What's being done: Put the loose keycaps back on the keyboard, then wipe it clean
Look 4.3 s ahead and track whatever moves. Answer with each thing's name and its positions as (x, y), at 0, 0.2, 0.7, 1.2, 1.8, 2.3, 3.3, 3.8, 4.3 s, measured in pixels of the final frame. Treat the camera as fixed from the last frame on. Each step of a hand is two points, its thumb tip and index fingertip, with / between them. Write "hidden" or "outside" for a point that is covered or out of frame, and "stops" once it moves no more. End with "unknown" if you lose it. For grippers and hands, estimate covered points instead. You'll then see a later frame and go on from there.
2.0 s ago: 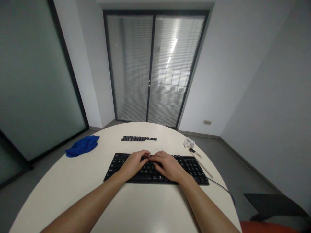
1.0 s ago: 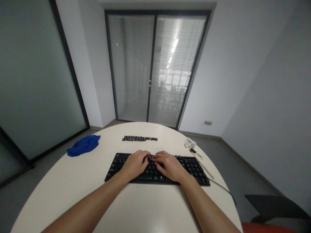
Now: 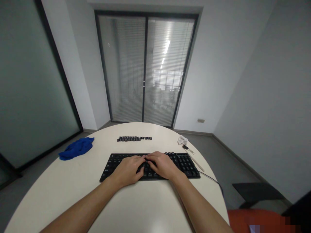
left hand: (142, 168)/(147, 162) (142, 167)/(147, 161) (142, 165)/(148, 160) (142, 165)/(147, 162) (139, 163)/(145, 161) (139, 164)/(144, 162) (138, 143)/(140, 141) (139, 139)/(141, 139) (142, 140)/(144, 140)

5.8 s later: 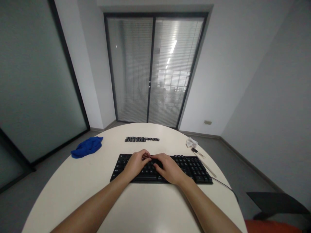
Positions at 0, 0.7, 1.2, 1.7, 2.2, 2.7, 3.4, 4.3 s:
black keycap: (144, 141) (144, 141) (144, 141) (144, 141) (144, 141) (144, 141) (144, 141) (147, 151)
left hand: (150, 159)/(150, 157) (147, 160)/(150, 158) (148, 161)/(152, 161) (151, 168)/(154, 164) (138, 167)/(134, 152) (135, 162)/(134, 157) (133, 163)/(137, 157) (134, 163)/(137, 157)
right hand: (156, 165)/(150, 158) (156, 165)/(150, 160) (155, 165)/(148, 160) (155, 166)/(148, 162) (155, 165)/(150, 162) (152, 158)/(151, 160) (146, 142)/(147, 139) (147, 151)/(147, 150)

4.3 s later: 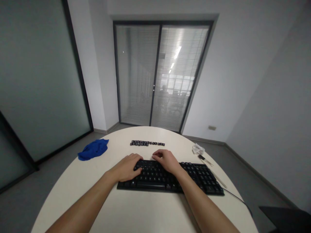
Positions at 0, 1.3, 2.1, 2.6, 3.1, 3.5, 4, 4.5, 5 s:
black keycap: (153, 156) (154, 164) stops
left hand: (140, 169)/(144, 162) (143, 169)/(145, 163) (149, 178)/(155, 169) (150, 173)/(154, 171) (150, 174)/(152, 171) (149, 169)/(151, 165) (146, 149)/(147, 145) (147, 146)/(148, 145) (150, 149)/(151, 148)
right hand: (153, 156)/(153, 156) (154, 166)/(153, 166) (155, 166)/(154, 166) (155, 166)/(154, 166) (155, 166)/(155, 167) (156, 166)/(155, 169) (157, 167)/(155, 167) (161, 167)/(156, 164) (161, 167)/(155, 164)

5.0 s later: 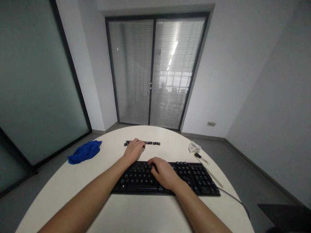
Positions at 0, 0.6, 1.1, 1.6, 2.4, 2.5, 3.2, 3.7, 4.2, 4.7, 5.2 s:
black keycap: (144, 146) (140, 164) (141, 164) (142, 164) (141, 168) (140, 167) (141, 167) hidden hidden hidden hidden
black keycap: (139, 145) (139, 145) (139, 145) (139, 145) (139, 145) (139, 145) (139, 145) (139, 145) (139, 148) (139, 151) (140, 154)
left hand: (143, 149)/(145, 148) (139, 167)/(142, 164) (140, 168)/(143, 167) (140, 167)/(143, 165) (137, 174)/(142, 170) (137, 175)/(142, 171) (138, 171)/(142, 167) (136, 152)/(138, 148) (139, 144)/(142, 144) (140, 145)/(142, 146) (138, 156)/(142, 154)
right hand: (154, 168)/(148, 165) (153, 167)/(148, 164) (153, 168)/(147, 164) (153, 169)/(144, 165) (149, 172)/(140, 168) (148, 172)/(140, 168) (150, 172)/(143, 169) stops

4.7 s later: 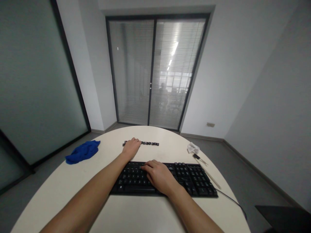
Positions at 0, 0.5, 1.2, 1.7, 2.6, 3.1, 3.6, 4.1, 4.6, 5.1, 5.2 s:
black keycap: (138, 152) (138, 155) (133, 165) (134, 166) (134, 165) (133, 168) hidden hidden hidden hidden hidden
left hand: (138, 145)/(140, 147) (136, 156)/(140, 154) (133, 167)/(137, 164) (134, 167)/(138, 165) (132, 167)/(136, 162) (132, 176)/(138, 165) (133, 189)/(137, 162) (133, 189)/(139, 169) (130, 178)/(135, 163) (131, 175)/(134, 164) (130, 167)/(133, 165)
right hand: (147, 173)/(141, 169) (148, 172)/(141, 169) (149, 172)/(141, 169) (149, 172)/(141, 169) (141, 175)/(135, 170) (141, 176)/(135, 169) (141, 175)/(134, 168) (141, 176)/(135, 170) (142, 175)/(135, 170) (139, 161)/(137, 161) (140, 156)/(138, 153)

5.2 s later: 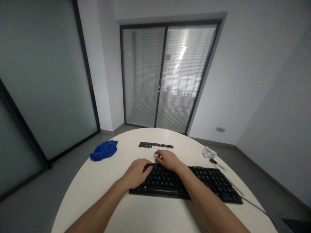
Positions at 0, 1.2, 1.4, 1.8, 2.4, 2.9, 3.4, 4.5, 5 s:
black keycap: (151, 147) (153, 154) (151, 163) (151, 165) (151, 166) (150, 166) (151, 170) (148, 168) (148, 168)
left hand: (151, 167)/(153, 166) (145, 163)/(150, 162) (145, 164)/(150, 164) (147, 166)/(150, 167) (148, 167)/(151, 167) (148, 168)/(151, 167) (148, 171)/(155, 173) (143, 167)/(147, 166) (143, 167)/(147, 166)
right hand: (158, 158)/(155, 155) (154, 157)/(153, 155) (152, 166)/(151, 164) (153, 169)/(151, 168) (154, 168)/(151, 167) (153, 170)/(151, 169) (153, 176)/(151, 174) (154, 174)/(150, 172) (154, 158)/(153, 156)

